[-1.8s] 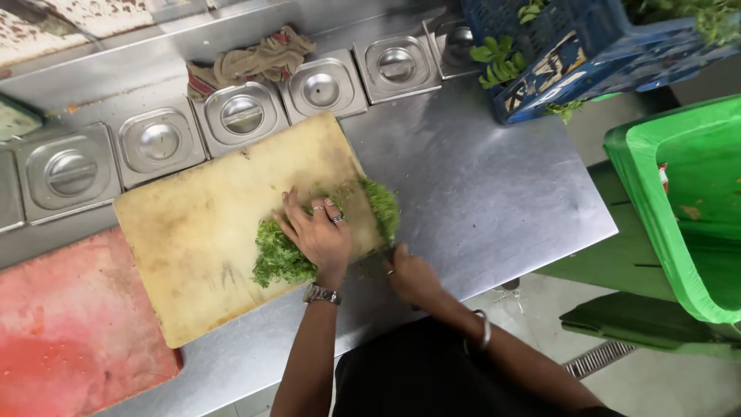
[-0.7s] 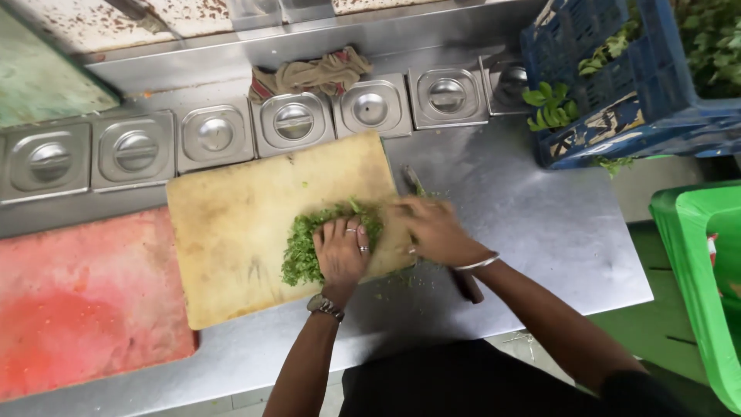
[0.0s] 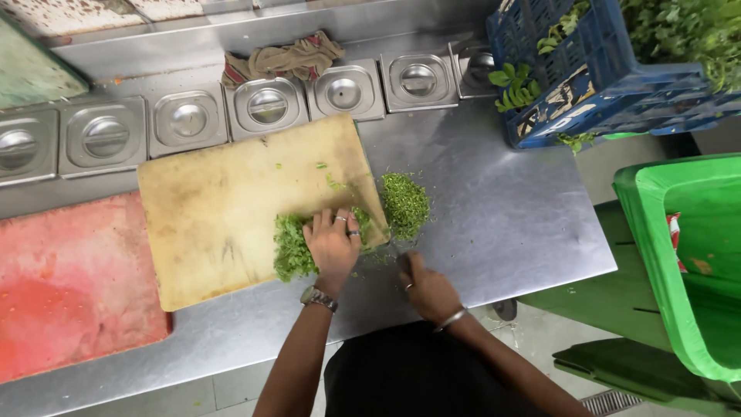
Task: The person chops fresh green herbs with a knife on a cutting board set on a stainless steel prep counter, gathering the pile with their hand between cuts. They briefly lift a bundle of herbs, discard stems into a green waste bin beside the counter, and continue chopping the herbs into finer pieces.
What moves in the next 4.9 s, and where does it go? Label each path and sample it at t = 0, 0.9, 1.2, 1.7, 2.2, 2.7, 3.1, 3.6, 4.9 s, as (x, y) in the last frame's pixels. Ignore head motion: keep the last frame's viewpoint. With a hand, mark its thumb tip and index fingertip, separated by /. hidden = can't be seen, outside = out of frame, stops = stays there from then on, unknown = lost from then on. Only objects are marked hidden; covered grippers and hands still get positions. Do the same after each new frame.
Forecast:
dark-handled kitchen knife: (387, 235) (373, 241) (369, 242) (373, 252) (373, 254) (372, 258) (363, 251) (373, 241) (437, 239)
left hand: (350, 217)/(346, 209) (353, 225)/(354, 215) (353, 227)/(353, 215) (353, 227)/(352, 213) (353, 225)/(348, 210) (345, 221)/(342, 208) (345, 218)/(341, 206) (340, 212)/(338, 209) (341, 232)/(331, 215)
right hand: (404, 273)/(413, 253) (395, 286)/(406, 274) (387, 285)/(400, 271) (390, 291)/(402, 280) (386, 295)/(398, 281) (386, 301)/(398, 289) (370, 296)/(385, 281) (374, 285)/(391, 267) (354, 238)/(337, 210)

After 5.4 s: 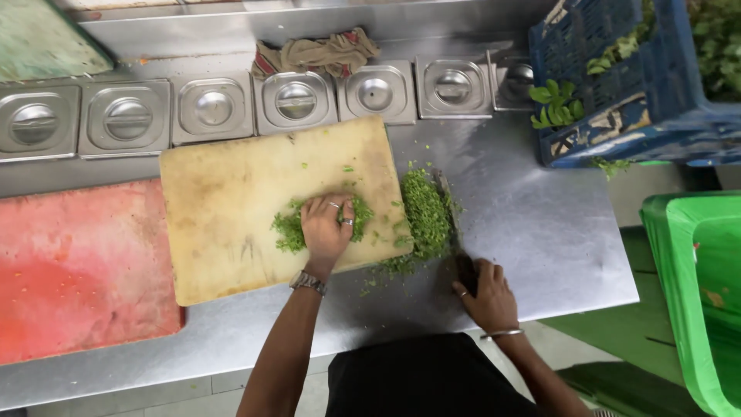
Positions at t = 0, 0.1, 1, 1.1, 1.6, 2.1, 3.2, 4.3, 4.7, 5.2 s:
dark-handled kitchen knife: (456, 237) (455, 241) (407, 253) (406, 252) (398, 258) (394, 252) (392, 262) (441, 240) (473, 231) (469, 241)
bunch of fresh green herbs: (321, 222) (321, 222) (342, 243) (343, 242) (342, 242) (343, 243) (343, 243) (335, 224) (343, 233) (337, 239)
left hand: (348, 202)/(349, 198) (349, 203)/(350, 197) (373, 222)/(373, 212) (374, 222)/(373, 213) (373, 226)/(374, 212) (375, 226)/(372, 211) (371, 221)/(368, 210) (372, 196)/(371, 190) (378, 213)/(375, 203) (363, 213)/(351, 204)
right hand: (456, 285)/(480, 262) (461, 284)/(477, 266) (427, 296)/(429, 271) (417, 306)/(428, 285) (406, 294)/(422, 288) (402, 288)/(416, 282) (395, 301)/(408, 292) (428, 274)/(443, 269) (474, 268)/(490, 248) (376, 240)/(367, 211)

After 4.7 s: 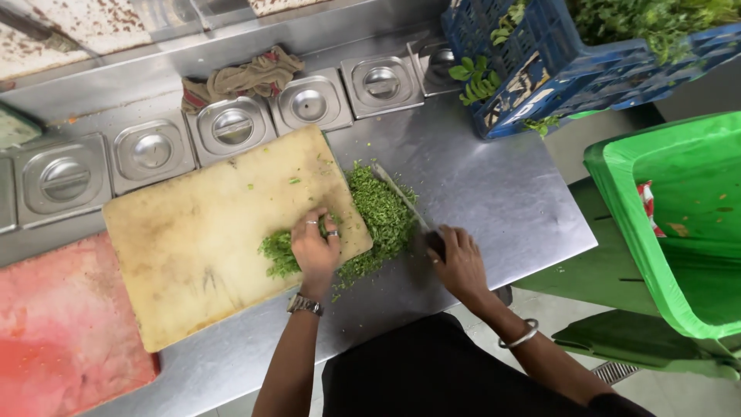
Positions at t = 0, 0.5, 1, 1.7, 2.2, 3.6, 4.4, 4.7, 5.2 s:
dark-handled kitchen knife: (417, 217) (407, 226) (407, 226) (361, 232) (358, 244) (347, 254) (341, 246) stops
left hand: (327, 218)/(323, 210) (312, 221)/(301, 215) (315, 217)/(313, 214) (334, 224)/(331, 223) (334, 230)/(332, 224) (328, 226)/(327, 222) (326, 223)/(323, 220) stops
right hand: (431, 252)/(442, 230) (333, 245)/(318, 219) (413, 218)/(420, 211) (382, 263)/(390, 246) (384, 280)/(397, 269) (366, 291)/(383, 285) (356, 292)/(371, 282) (354, 292)/(370, 285) (345, 295)/(362, 287)

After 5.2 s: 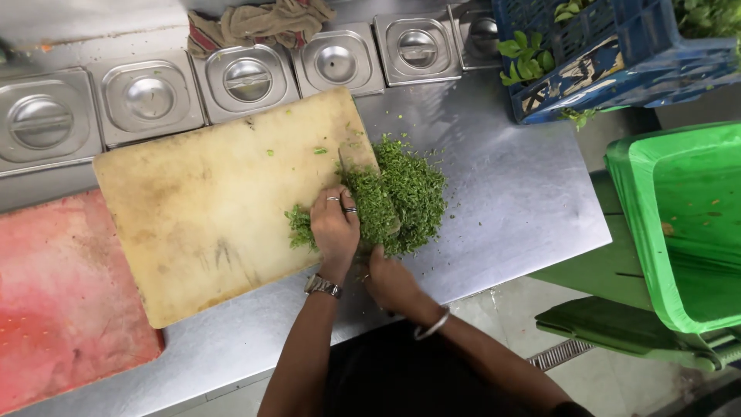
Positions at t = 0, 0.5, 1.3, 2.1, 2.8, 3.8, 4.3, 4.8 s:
dark-handled kitchen knife: (364, 220) (358, 230) (468, 201) (463, 203) (463, 203) (392, 210) (390, 222) (384, 220)
bunch of fresh green herbs: (328, 219) (331, 218) (322, 190) (323, 214) (349, 193) (369, 211) stops
left hand: (345, 193)/(344, 189) (343, 191)/(342, 187) (352, 169)/(347, 163) (337, 189)/(330, 183) (347, 203)/(345, 189) (367, 212)/(367, 207) (370, 216)/(369, 206) (367, 212)/(366, 201)
right hand: (363, 272)/(380, 264) (359, 277)/(370, 267) (474, 235)/(485, 229) (358, 218)/(349, 189) (422, 179)/(429, 168) (399, 254)/(414, 253) (396, 258)/(410, 252) (395, 251)/(404, 248)

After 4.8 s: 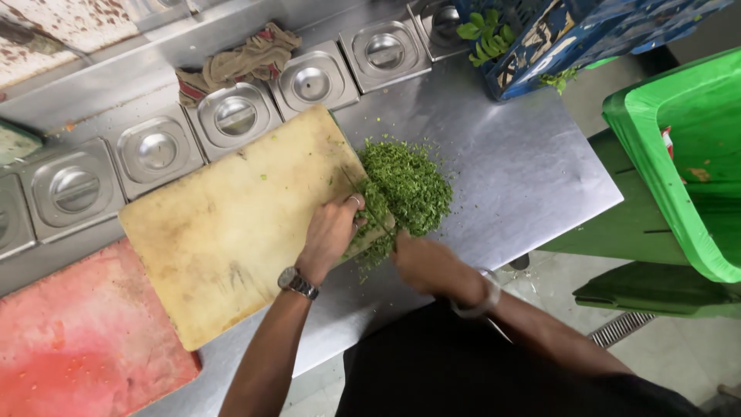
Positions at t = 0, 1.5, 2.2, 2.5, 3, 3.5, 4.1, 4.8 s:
dark-handled kitchen knife: (380, 222) (375, 228) (363, 220) (365, 221) (384, 212) (460, 184) (457, 192) (457, 192)
bunch of fresh green herbs: (365, 212) (362, 213) (361, 212) (364, 213) (365, 204) (345, 210) (347, 219) (349, 215)
left hand: (360, 217)/(358, 207) (345, 225)/(357, 217) (348, 222)/(354, 219) (347, 223)/(354, 219) (366, 234)/(362, 216) (355, 216)/(342, 200) (348, 219)/(333, 188) (349, 223)/(346, 214)
right hand: (396, 251)/(405, 247) (383, 262)/(398, 256) (382, 262)/(390, 243) (386, 259)/(391, 247) (390, 251)/(404, 240) (474, 220)/(486, 213) (360, 230)/(346, 210) (415, 197)/(419, 178)

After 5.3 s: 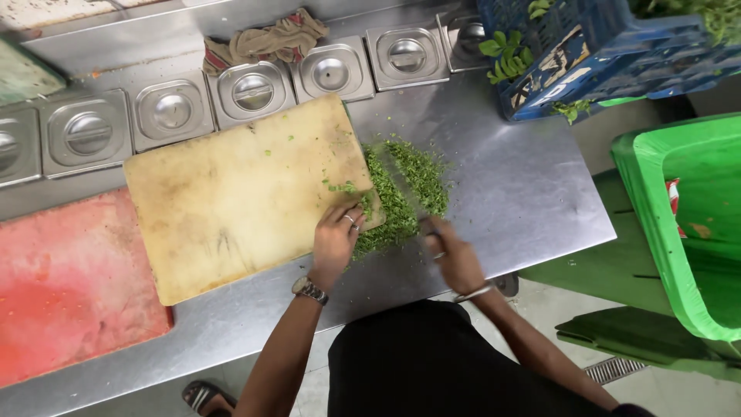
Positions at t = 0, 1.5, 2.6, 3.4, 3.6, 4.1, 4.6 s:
dark-handled kitchen knife: (416, 206) (362, 214) (353, 207) (358, 208) (353, 208) (348, 210) (349, 212)
left hand: (362, 217)/(360, 211) (339, 217)/(349, 212) (347, 235)/(349, 214) (348, 217)/(351, 208) (347, 217)/(350, 211) (334, 224)/(343, 216) (333, 222)/(339, 217)
right hand: (432, 237)/(426, 221) (369, 246)/(385, 242) (360, 247)/(374, 240) (376, 241)/(392, 236) (368, 244)/(383, 228) (364, 249)/(379, 236) (362, 253)/(378, 243)

